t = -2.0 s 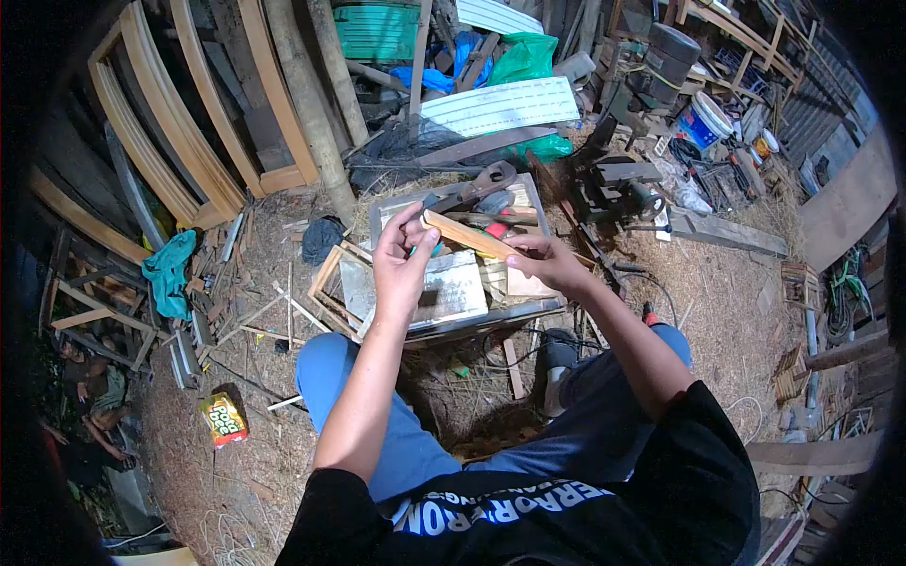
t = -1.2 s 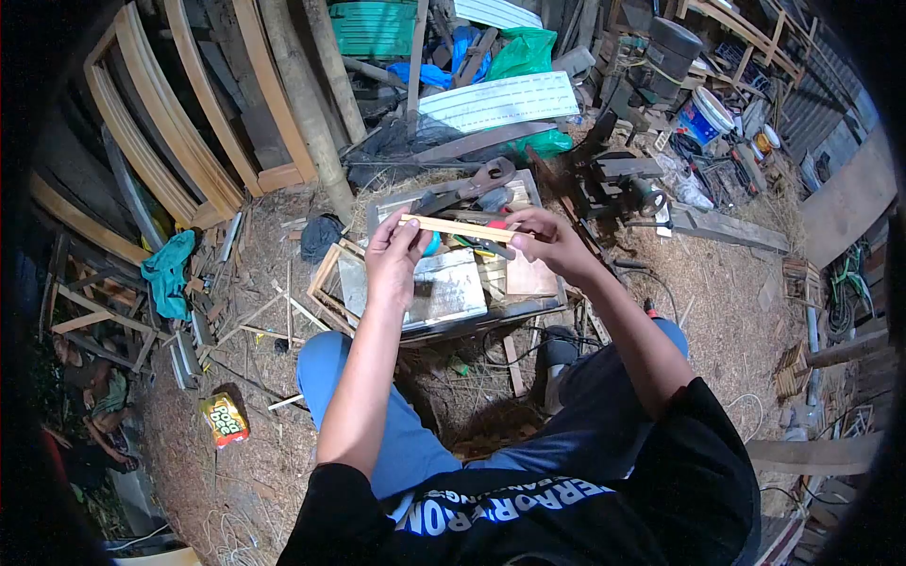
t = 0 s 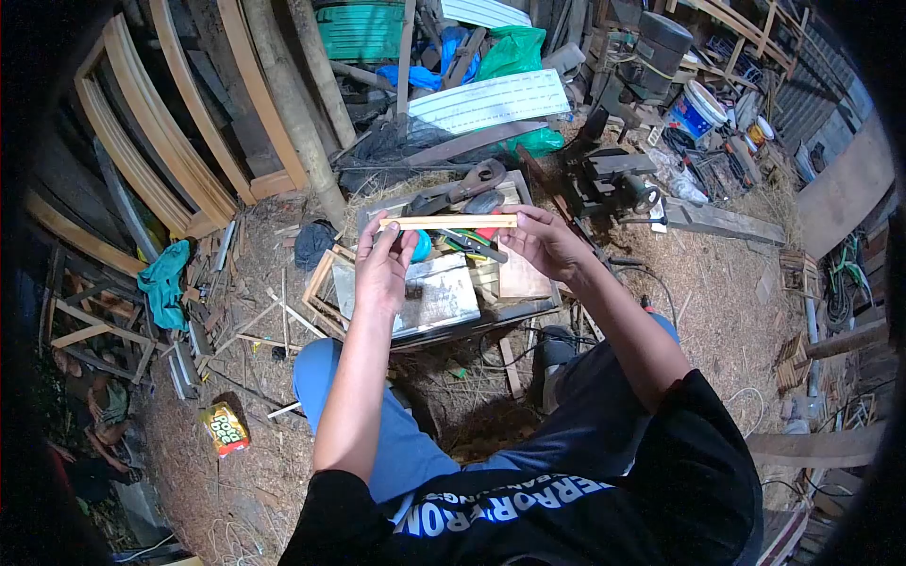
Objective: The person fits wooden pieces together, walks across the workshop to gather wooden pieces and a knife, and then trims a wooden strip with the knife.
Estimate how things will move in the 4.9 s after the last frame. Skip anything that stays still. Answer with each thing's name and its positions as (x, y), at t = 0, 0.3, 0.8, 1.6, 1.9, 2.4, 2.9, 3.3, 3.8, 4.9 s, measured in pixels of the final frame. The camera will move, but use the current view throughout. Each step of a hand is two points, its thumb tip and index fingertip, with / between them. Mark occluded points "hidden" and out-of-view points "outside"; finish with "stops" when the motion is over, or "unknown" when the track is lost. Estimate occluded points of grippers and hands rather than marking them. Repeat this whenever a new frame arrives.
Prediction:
pair of short wooden strips: (450, 222) (447, 222) (440, 223) (442, 227) (450, 228) (451, 225) (448, 226) (449, 228) (457, 230) (455, 256)
left hand: (391, 225)/(384, 213) (390, 226)/(383, 213) (392, 226)/(380, 210) (389, 228)/(378, 214) (397, 230)/(385, 216) (398, 239)/(387, 211) (393, 238)/(385, 213) (391, 240)/(385, 215) (416, 248)/(405, 223) (419, 281)/(410, 273)
right hand: (518, 217)/(502, 209) (517, 215)/(506, 207) (507, 222)/(504, 215) (496, 241)/(501, 229) (500, 239)/(498, 226) (506, 234)/(505, 220) (503, 235)/(503, 223) (502, 237)/(504, 228) (512, 233)/(511, 218) (509, 243)/(504, 231)

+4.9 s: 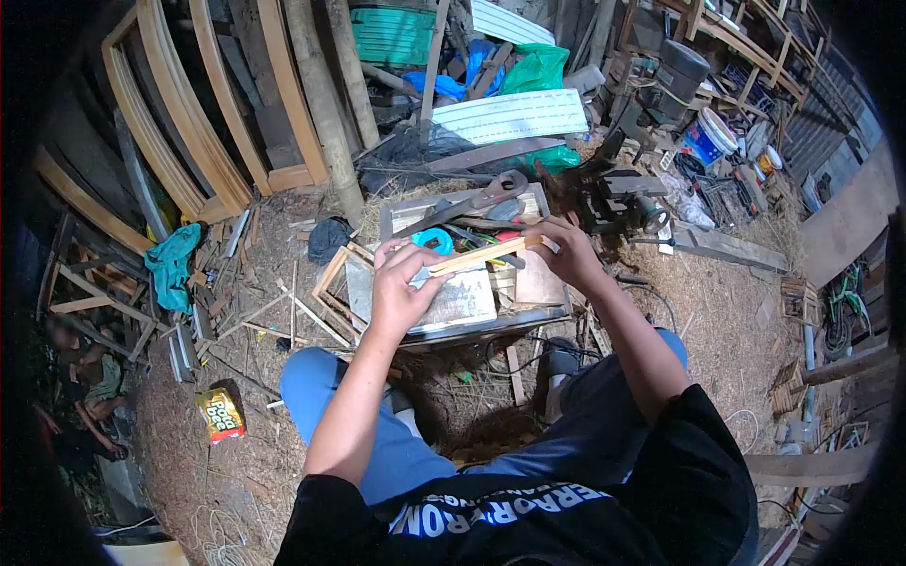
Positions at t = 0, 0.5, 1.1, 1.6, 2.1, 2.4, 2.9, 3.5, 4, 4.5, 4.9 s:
pair of short wooden strips: (483, 255) (457, 273) (437, 291) (442, 291) (437, 294) (425, 297) (424, 265) (423, 248) (430, 249) (428, 251) (459, 253)
thin rectangular wooden frame: (345, 291) (345, 291) (345, 291) (345, 291) (345, 291) (345, 291) (345, 291) (356, 281) (353, 288) (345, 279) (339, 223)
left hand: (448, 275)/(440, 267) (427, 294)/(416, 286) (400, 313)/(394, 304) (400, 316)/(398, 304) (401, 319)/(397, 302) (345, 305)/(344, 302) (366, 323)/(363, 320) (380, 307)/(380, 306) (376, 325)/(373, 315) (323, 296)/(332, 295) (312, 274)/(344, 274)
right hand: (532, 248)/(529, 236) (504, 264)/(499, 257) (479, 281)/(473, 273) (488, 278)/(479, 269) (473, 288)/(466, 278) (462, 288)/(448, 279) (460, 265)/(456, 250) (443, 249)/(452, 237) (462, 252)/(463, 241) (466, 256)/(459, 246) (503, 258)/(499, 229)

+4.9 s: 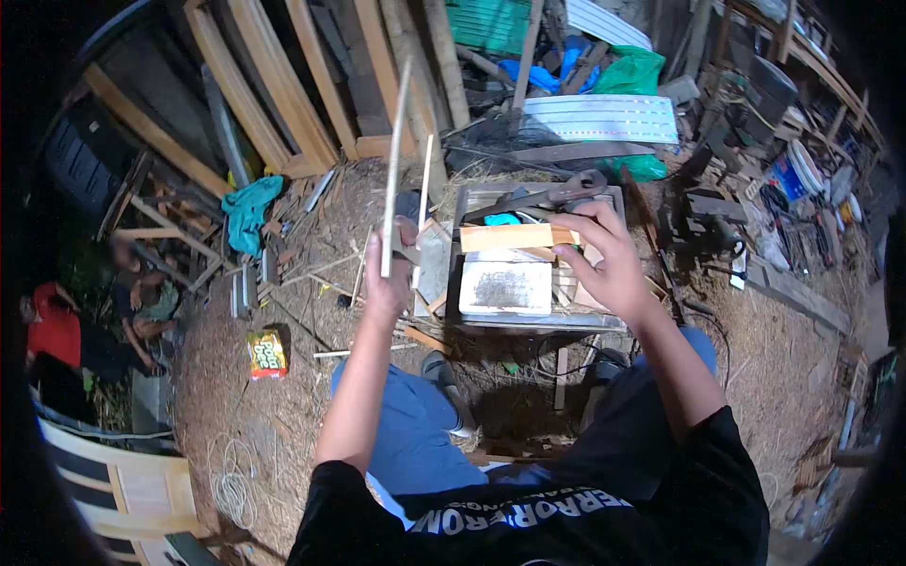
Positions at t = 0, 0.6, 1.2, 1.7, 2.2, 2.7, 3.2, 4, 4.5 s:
pair of short wooden strips: (517, 238) (516, 279) (504, 318) (498, 331) (500, 343) (505, 347) (504, 352) (503, 351) (508, 345)
thin rectangular wooden frame: (406, 191) (450, 190) (413, 209) (398, 219) (394, 230) (396, 232) (393, 236) (393, 233) (404, 219)
left hand: (372, 234)/(404, 240) (379, 279)/(452, 268) (416, 337)/(442, 300) (422, 362)/(436, 307) (428, 384)/(438, 315) (427, 392)/(437, 318) (432, 391)/(434, 322) (431, 391)/(433, 320) (435, 380)/(440, 313)
right hand: (560, 250)/(559, 221) (566, 297)/(571, 259) (557, 332)/(559, 299) (557, 336)/(555, 311) (560, 343)/(559, 324) (566, 348)/(564, 330) (565, 352)/(563, 335) (563, 354)/(560, 335) (566, 352)/(566, 329)

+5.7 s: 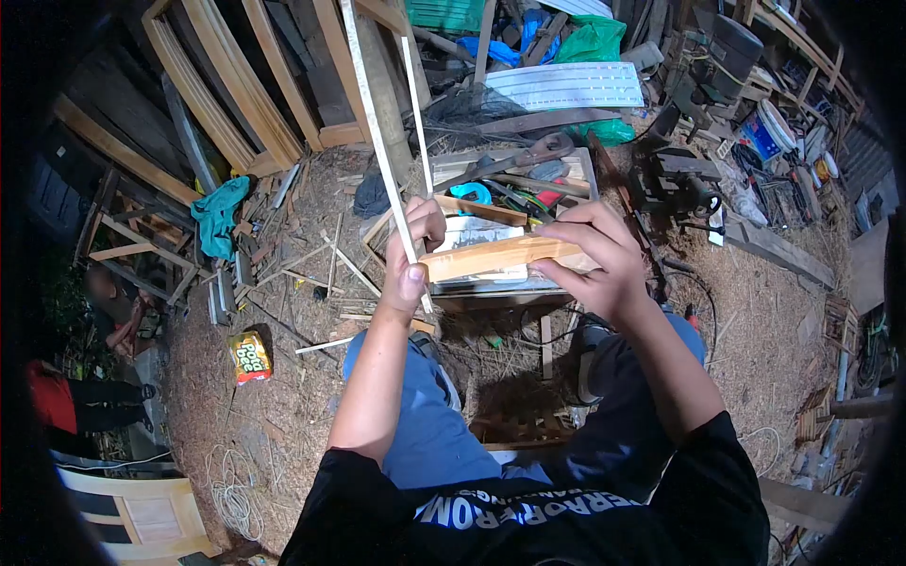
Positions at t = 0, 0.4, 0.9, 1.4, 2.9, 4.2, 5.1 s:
pair of short wooden strips: (495, 255) (496, 223) (496, 209) (507, 207) (512, 213) (515, 213) (509, 218)
thin rectangular wooden frame: (396, 141) (403, 120) (415, 134) (421, 126) (420, 142) (419, 135) (414, 131)
left hand: (425, 267)/(429, 246) (427, 230)/(427, 223) (400, 207)/(439, 217) (425, 212)/(438, 196) (440, 236)/(447, 195) (436, 235)/(447, 219) (437, 246)/(446, 219)
right hand: (542, 266)/(546, 231) (533, 232)/(537, 202) (533, 218)/(536, 191) (540, 220)/(544, 193) (541, 225)/(549, 196) stops

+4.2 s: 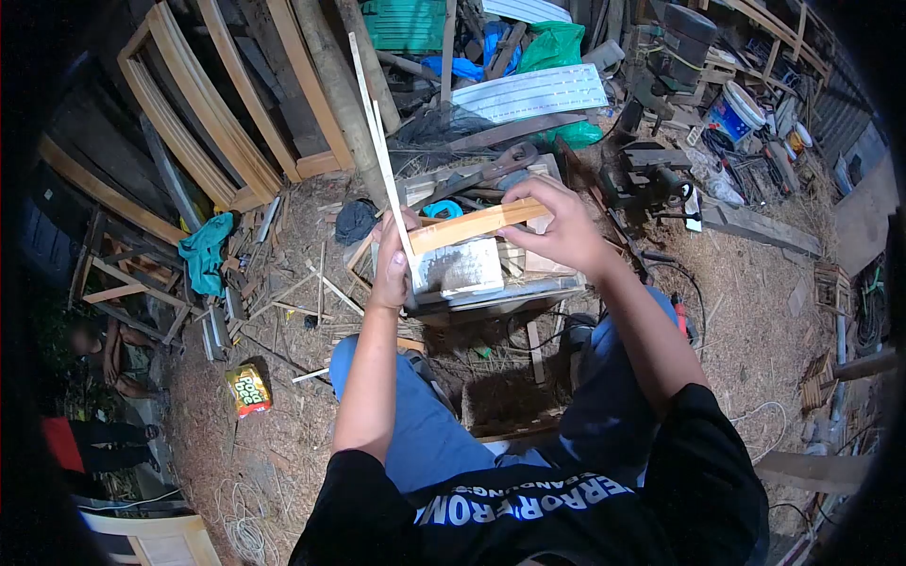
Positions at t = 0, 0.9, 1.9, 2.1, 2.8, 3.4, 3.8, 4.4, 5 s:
pair of short wooden strips: (477, 225) (473, 231) (474, 247) (466, 248) (477, 255) (479, 253) (476, 239) (438, 225) (430, 220)
thin rectangular wooden frame: (382, 163) (364, 161) (299, 211) (310, 228) (333, 238) (362, 215) (317, 205) (299, 220) (300, 227)
left hand: (405, 254)/(417, 238) (407, 264)/(416, 238) (439, 268)/(421, 243) (451, 277)/(433, 252) (456, 279)/(438, 255) (462, 292)/(444, 262) (416, 269)/(399, 246) (388, 280)/(369, 268) (376, 268)/(365, 270)
right hand: (506, 231)/(512, 204) (504, 236)/(508, 208) (495, 262)/(492, 239) (489, 274)/(487, 252) (496, 283)/(493, 260) (500, 277)/(495, 250) (501, 260)/(499, 238) (471, 238)/(462, 222) (455, 227)/(458, 209)

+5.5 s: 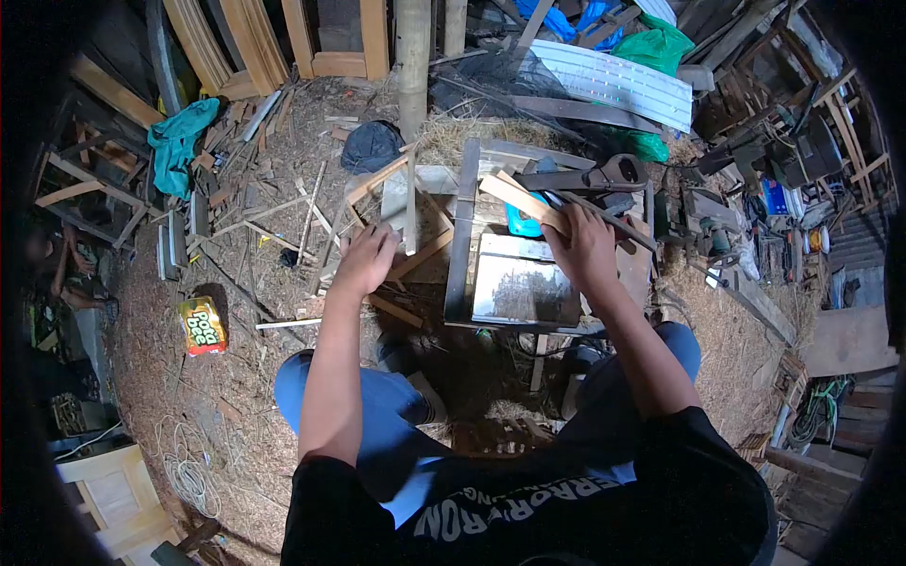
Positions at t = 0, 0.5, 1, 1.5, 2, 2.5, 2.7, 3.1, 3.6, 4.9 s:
pair of short wooden strips: (524, 202) (525, 191) (532, 188) (532, 190) (542, 203) (552, 192) (546, 193) (547, 194) (602, 201) (646, 293)
thin rectangular wooden frame: (375, 215) (367, 217) (363, 249) (382, 256) (394, 260) (394, 260) (394, 260) (394, 260) (394, 260) hidden
left hand: (396, 237)/(389, 231) (390, 254)/(387, 247) (389, 270)/(380, 257) (391, 267)/(383, 256) (449, 198)/(441, 186) (502, 180)/(493, 156) (505, 175)/(493, 165) (490, 171)/(488, 182) (543, 176)/(547, 178) (666, 314)/(668, 307)
right hand: (548, 229)/(566, 212) (546, 219)/(555, 209) (557, 205)/(566, 203) (553, 239)/(561, 214) (567, 246)/(572, 224) (592, 227)/(586, 223) (592, 218)/(585, 213) (604, 188)/(596, 190) (626, 236)/(630, 232) (648, 316)/(653, 316)

